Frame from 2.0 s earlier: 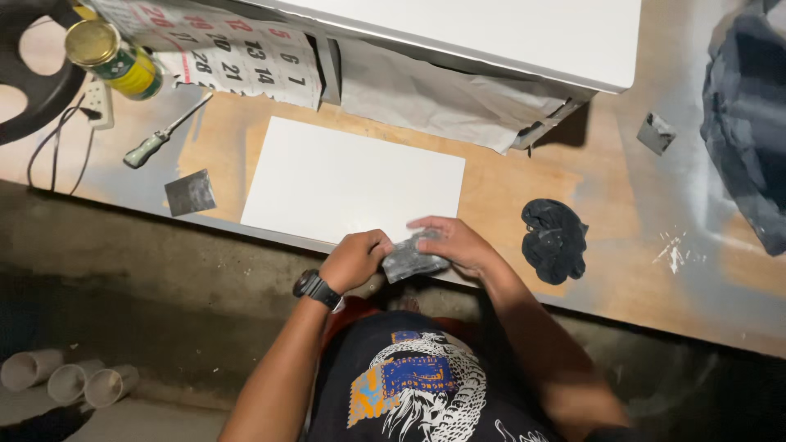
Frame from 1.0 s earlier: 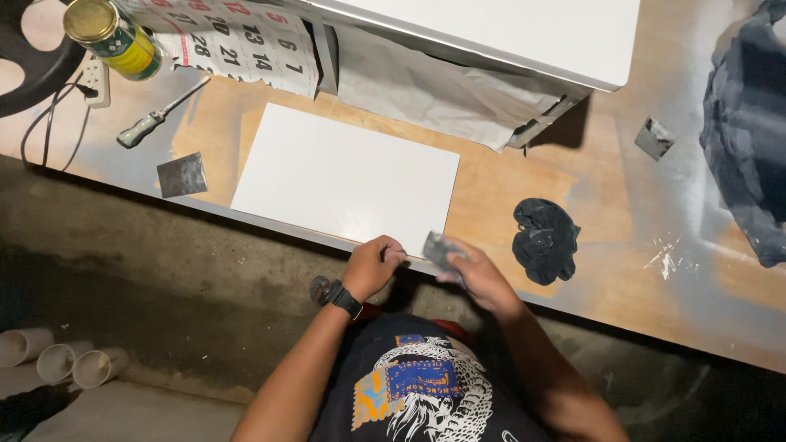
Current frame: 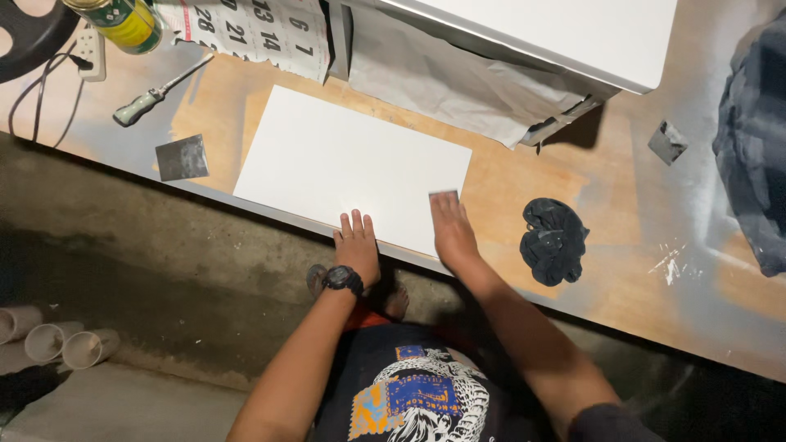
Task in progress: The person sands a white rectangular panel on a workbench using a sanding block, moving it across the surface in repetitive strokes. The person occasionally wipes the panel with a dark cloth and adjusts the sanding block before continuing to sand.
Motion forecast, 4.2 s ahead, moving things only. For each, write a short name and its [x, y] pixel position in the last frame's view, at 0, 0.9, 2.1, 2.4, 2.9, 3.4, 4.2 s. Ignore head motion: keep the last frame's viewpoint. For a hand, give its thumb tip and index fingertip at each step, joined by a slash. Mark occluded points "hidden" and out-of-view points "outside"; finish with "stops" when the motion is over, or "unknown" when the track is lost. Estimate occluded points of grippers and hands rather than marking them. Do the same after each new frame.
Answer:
folded gray sandpaper: [445, 201] [444, 195] [411, 179] [424, 237] [424, 241] [406, 203] [426, 230]
left hand: [372, 265]/[365, 217] [367, 266]/[365, 218] [399, 269]/[398, 264] [375, 252]/[374, 250] [340, 245]/[345, 219] [340, 254]/[344, 218] [339, 261]/[344, 219]
right hand: [444, 221]/[433, 196] [441, 216]/[433, 189] [421, 204]/[401, 177] [427, 260]/[413, 238] [429, 262]/[411, 243] [416, 227]/[393, 202] [429, 254]/[414, 232]

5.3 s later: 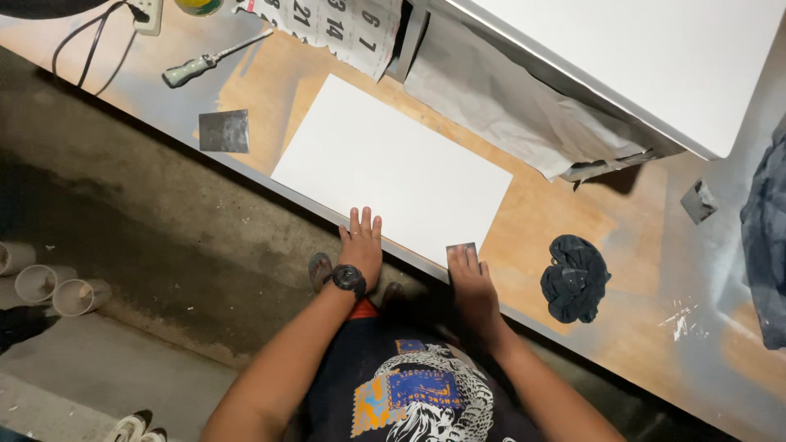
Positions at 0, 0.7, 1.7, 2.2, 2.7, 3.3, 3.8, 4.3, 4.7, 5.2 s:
folded gray sandpaper: [462, 252] [463, 238] [462, 248] [480, 213] [496, 202] [468, 236] [452, 233] [429, 229] [427, 234] [422, 234]
left hand: [366, 252]/[377, 217] [363, 262]/[377, 219] [359, 270]/[375, 219] [359, 270]/[375, 219] [362, 268]/[377, 219] [362, 267]/[375, 220] [363, 268]/[375, 220] stops
right hand: [459, 278]/[451, 249] [458, 258]/[451, 237] [457, 271]/[450, 245] [475, 239]/[469, 210] [490, 224]/[488, 196] [461, 263]/[457, 234] [452, 262]/[439, 233] [436, 260]/[416, 236] [431, 260]/[414, 240] [427, 261]/[409, 240]

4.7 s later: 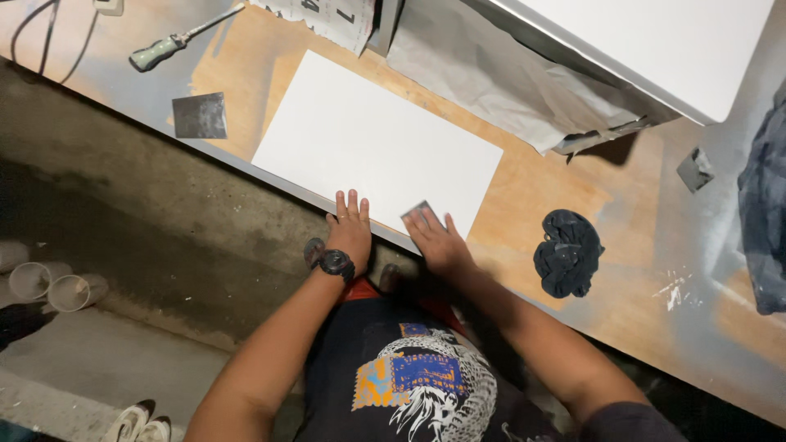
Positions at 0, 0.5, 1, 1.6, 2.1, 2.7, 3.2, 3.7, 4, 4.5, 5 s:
folded gray sandpaper: [418, 214] [412, 214] [422, 218] [416, 217] [400, 213] [429, 224] [427, 222] [428, 224] [427, 223] [413, 220] [404, 210]
left hand: [351, 258]/[363, 202] [350, 256]/[362, 201] [353, 255]/[364, 201] [352, 259]/[364, 201] [353, 260]/[363, 202] [353, 256]/[363, 202] [351, 256]/[363, 202] [353, 257]/[362, 201] [345, 248]/[355, 200] [297, 224]/[295, 171] [295, 228]/[295, 172]
right hand: [422, 240]/[404, 221] [419, 241]/[399, 221] [431, 247]/[410, 228] [429, 248]/[405, 227] [417, 244]/[390, 224] [448, 252]/[418, 234] [445, 252]/[416, 232] [440, 253]/[416, 230] [445, 253]/[417, 232] [428, 249]/[402, 228] [420, 239]/[394, 220]

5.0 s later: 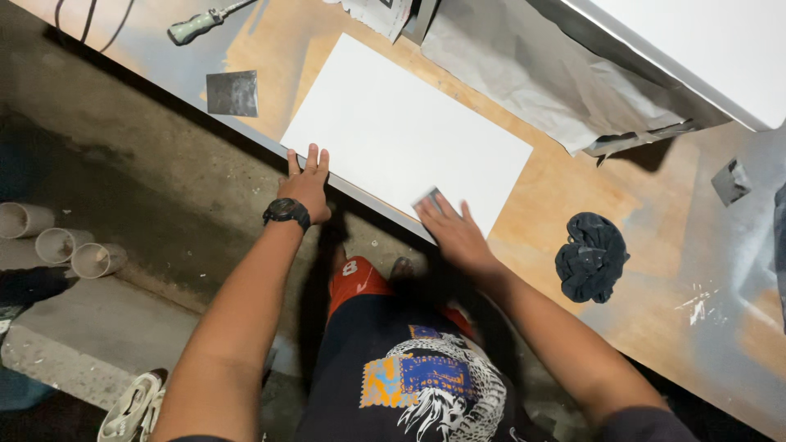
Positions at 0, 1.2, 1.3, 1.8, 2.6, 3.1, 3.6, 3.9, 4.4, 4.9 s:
folded gray sandpaper: [429, 201] [419, 207] [389, 183] [391, 182] [393, 179] [374, 168] [362, 155] [375, 182] [366, 179] [358, 176]
left hand: [320, 211]/[323, 155] [323, 214]/[321, 155] [327, 215]/[322, 154] [325, 215]/[320, 156] [323, 216]/[320, 156] [319, 217]/[319, 156] [315, 214]/[319, 155] [297, 200]/[294, 149] [293, 202]/[293, 148] [292, 197]/[296, 144]
right hand: [442, 231]/[418, 210] [435, 235]/[407, 217] [405, 209]/[377, 191] [405, 212]/[380, 190] [410, 211]/[383, 185] [388, 201]/[364, 175] [375, 188]/[351, 161] [395, 214]/[367, 189] [383, 210]/[355, 185] [372, 207]/[349, 182]

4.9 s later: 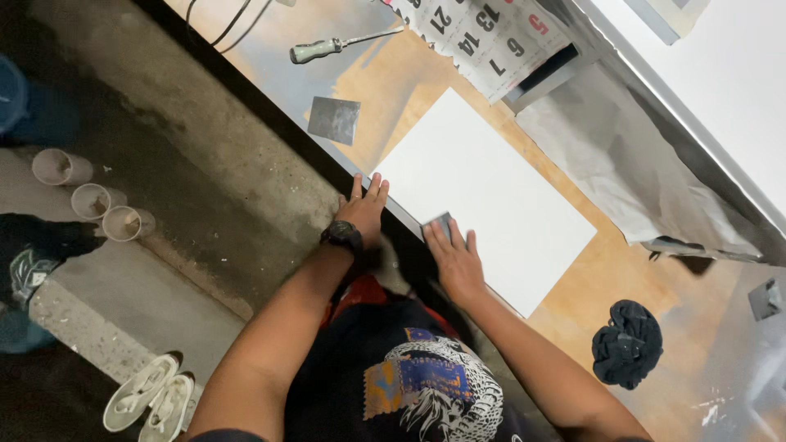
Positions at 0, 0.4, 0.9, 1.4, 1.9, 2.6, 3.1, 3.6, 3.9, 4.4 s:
folded gray sandpaper: [437, 226] [430, 213] [422, 204] [416, 197] [405, 190] [398, 166] [397, 161] [407, 143] [391, 184] [397, 165]
left hand: [371, 233]/[385, 183] [363, 225]/[373, 179] [351, 217]/[368, 176] stops
right hand: [444, 258]/[427, 229] [433, 247]/[417, 215] [424, 240]/[409, 206] [419, 234]/[403, 197] [407, 228]/[393, 190] [399, 201]/[387, 166] [400, 192]/[387, 159] [401, 171]/[396, 138] [386, 214]/[381, 184] [391, 195]/[386, 165]

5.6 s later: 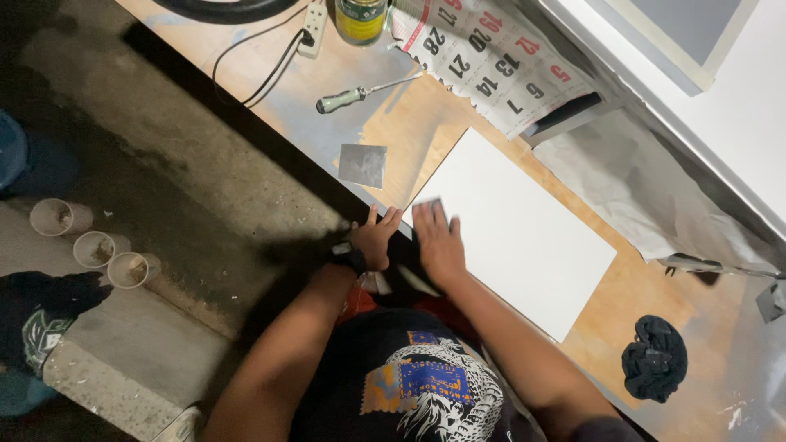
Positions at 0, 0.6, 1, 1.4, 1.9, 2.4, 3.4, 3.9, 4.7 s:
folded gray sandpaper: [427, 207] [438, 177] [451, 170] [457, 173] [469, 151] [482, 136] [483, 135] [482, 137] [466, 175]
right hand: [427, 239]/[415, 209] [433, 204]/[427, 172] [444, 197]/[440, 164] [450, 199]/[445, 171] [461, 174]/[458, 145] [472, 158]/[471, 129] [476, 163]/[473, 127] [472, 160]/[474, 127] [465, 203]/[457, 175]

